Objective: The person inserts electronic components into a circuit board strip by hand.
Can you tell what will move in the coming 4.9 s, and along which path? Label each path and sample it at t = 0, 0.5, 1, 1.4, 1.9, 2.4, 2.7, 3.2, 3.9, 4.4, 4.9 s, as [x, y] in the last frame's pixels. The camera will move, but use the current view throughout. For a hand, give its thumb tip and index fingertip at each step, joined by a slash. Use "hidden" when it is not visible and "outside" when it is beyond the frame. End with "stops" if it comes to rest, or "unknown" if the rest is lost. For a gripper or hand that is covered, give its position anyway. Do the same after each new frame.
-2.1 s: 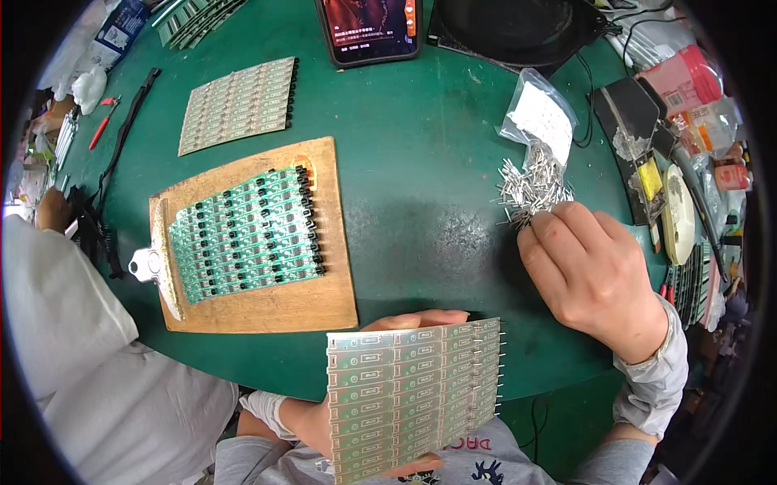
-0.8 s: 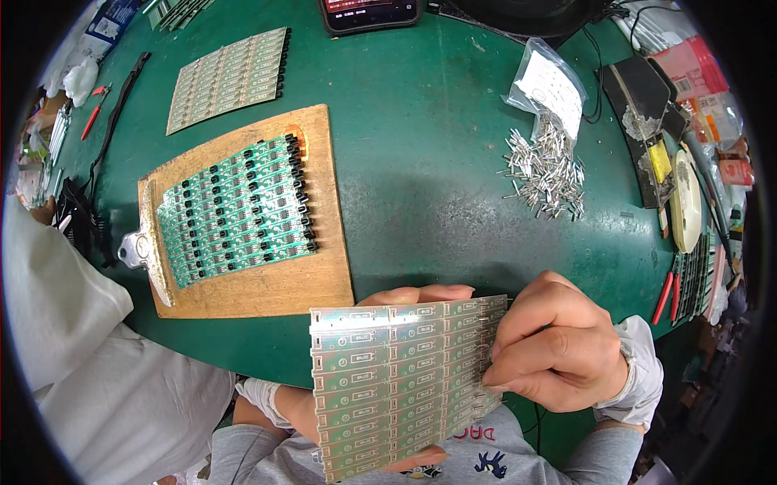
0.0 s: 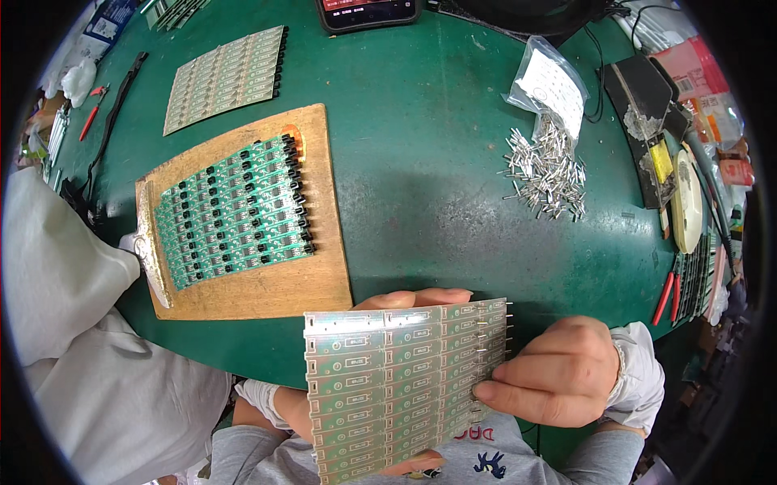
green circuit board panel: [406, 387] [410, 384] [418, 378] [412, 385] [415, 380] [411, 383] [413, 382] [415, 378] [418, 383] [436, 388] [446, 394]
left hand: [431, 462]/[414, 296] [440, 450]/[406, 296] [453, 438]/[411, 291] [458, 438]/[389, 303] [456, 434]/[404, 285] [454, 445]/[412, 290] [456, 440]/[408, 284] [441, 443]/[420, 281] [432, 465]/[409, 281] [442, 465]/[427, 297] [431, 468]/[431, 319]
right hand: [507, 392]/[484, 389] [576, 237]/[571, 210] [565, 255]/[560, 224] [465, 426]/[464, 423] [460, 424]/[458, 422] [468, 410]/[457, 427] [472, 408]/[455, 430] [471, 416]/[456, 434] [486, 420]/[452, 432] [555, 212]/[539, 166] [548, 195]/[545, 172]

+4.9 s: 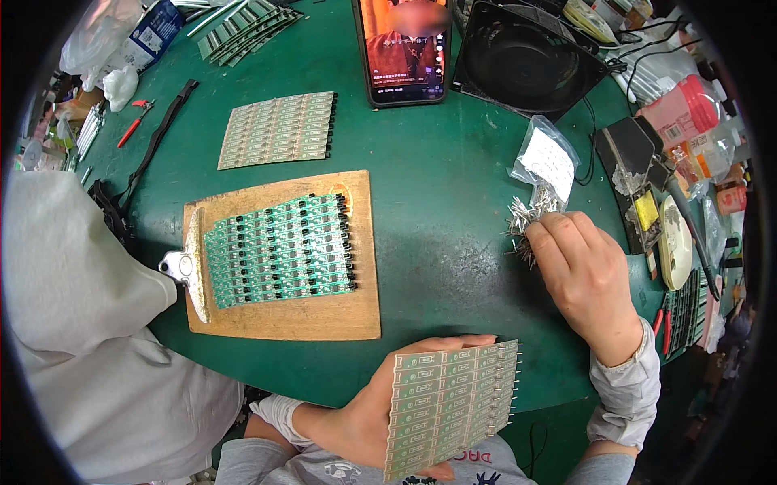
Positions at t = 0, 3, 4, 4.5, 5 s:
green circuit board panel: [453, 405] hidden [450, 416] [447, 414] [443, 423]
small silver metal pin: hidden [511, 240] [482, 373] stops
right hand: [543, 250]/[541, 231] [530, 292]/[521, 259] [486, 380]/[493, 359] stops

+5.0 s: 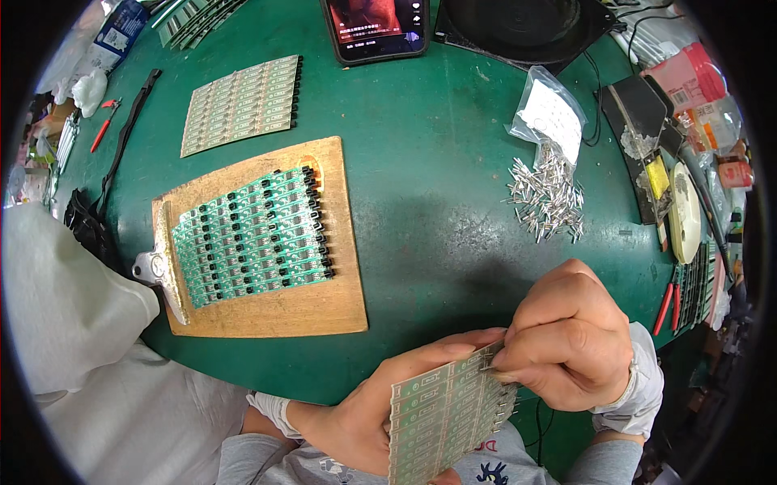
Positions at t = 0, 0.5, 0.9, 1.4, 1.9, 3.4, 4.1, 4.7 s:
green circuit board panel: [446, 413] [443, 415] [446, 411] [454, 406] [459, 406] hidden [460, 408] [461, 410]
left hand: [419, 343]/[457, 342] [419, 347]/[456, 342] [425, 348]/[462, 342] [425, 420]/[440, 333] [445, 480]/[464, 353] unknown
right hand: [491, 375]/[500, 353] [495, 378]/[500, 356] [506, 374]/[492, 366] [560, 272]/[552, 235] [551, 254]/[547, 230] [510, 391]/[492, 375] [561, 266]/[557, 243] [547, 308]/[547, 282]

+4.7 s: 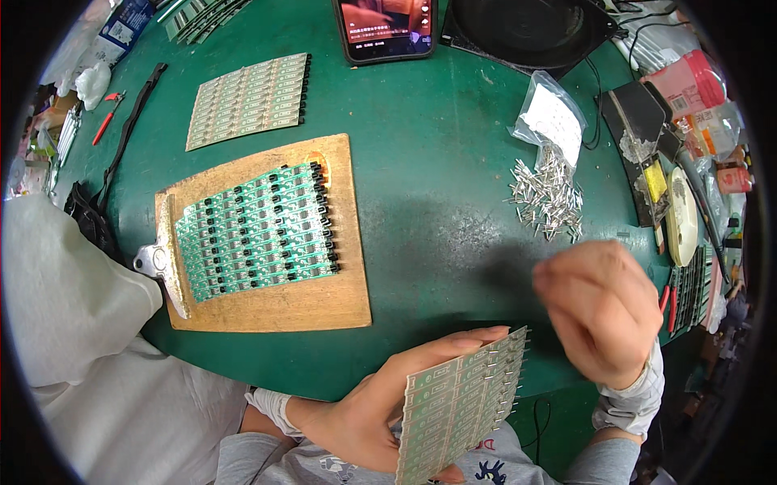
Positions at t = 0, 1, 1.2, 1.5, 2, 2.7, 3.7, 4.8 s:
left hand: [445, 479]/[466, 344] [435, 427]/[463, 335] [436, 424]/[462, 330] [455, 451]/[476, 324] [454, 473]/[477, 336] unknown
right hand: [546, 305]/[546, 278] [505, 396]/[494, 380] [501, 382]/[486, 388] [517, 381]/[497, 385] [558, 253]/[552, 233] [560, 244]/[555, 219] [503, 389]/[494, 381] [523, 388]/[503, 371]

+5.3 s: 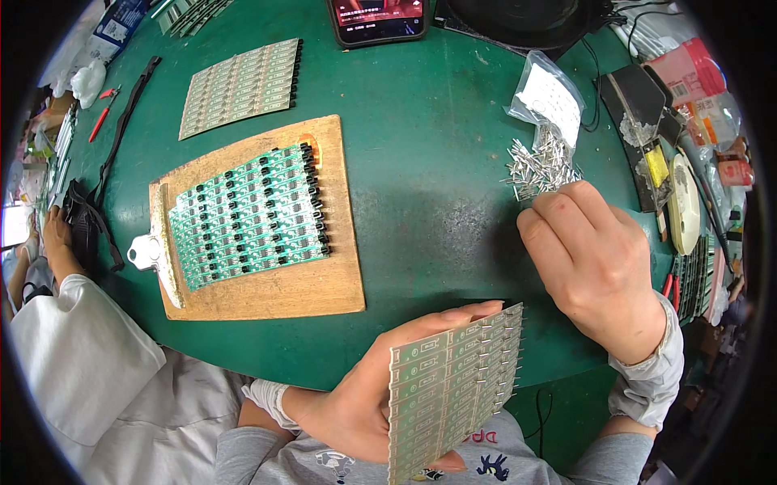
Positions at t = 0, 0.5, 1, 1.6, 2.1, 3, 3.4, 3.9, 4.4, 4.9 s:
green circuit board panel: [453, 393] [455, 391] [454, 392] [452, 393] [453, 393] [448, 377] [442, 377] [439, 379] stops
right hand: [549, 249]/[541, 224] [520, 382]/[516, 370] [503, 395]/[493, 383] [507, 399]/[490, 393] [514, 390]/[492, 397] [570, 227]/[564, 206] [512, 350]/[514, 341] [484, 394]/[485, 382] [483, 396]/[485, 382] [492, 391]/[475, 398]

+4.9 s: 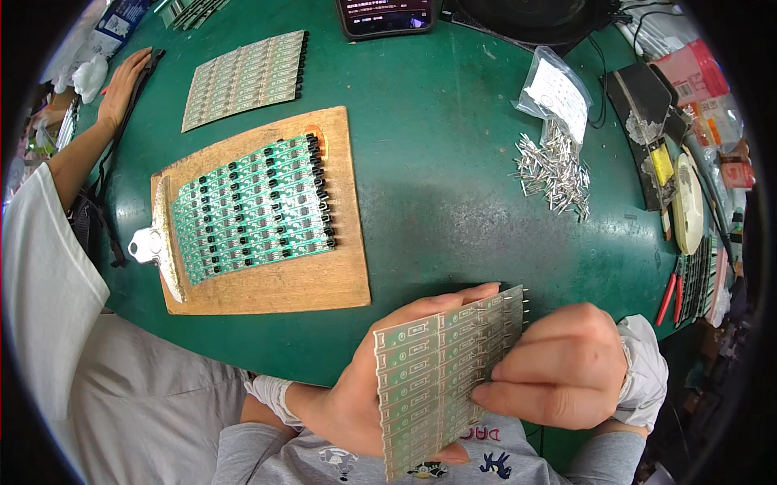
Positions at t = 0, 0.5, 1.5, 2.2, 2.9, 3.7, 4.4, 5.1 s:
left hand: [450, 479]/[463, 297] [452, 463]/[464, 300] [458, 459]/[461, 292] [457, 462]/[460, 284] [455, 457]/[465, 287] [454, 465]/[461, 286] [459, 458]/[456, 289] [457, 448]/[465, 279]
right hand: [498, 387]/[482, 393] [578, 273]/[580, 258] [554, 284]/[560, 268] [489, 402]/[490, 391] [492, 406]/[491, 393] [521, 387]/[498, 392] [580, 239]/[577, 213] [497, 406]/[494, 397]

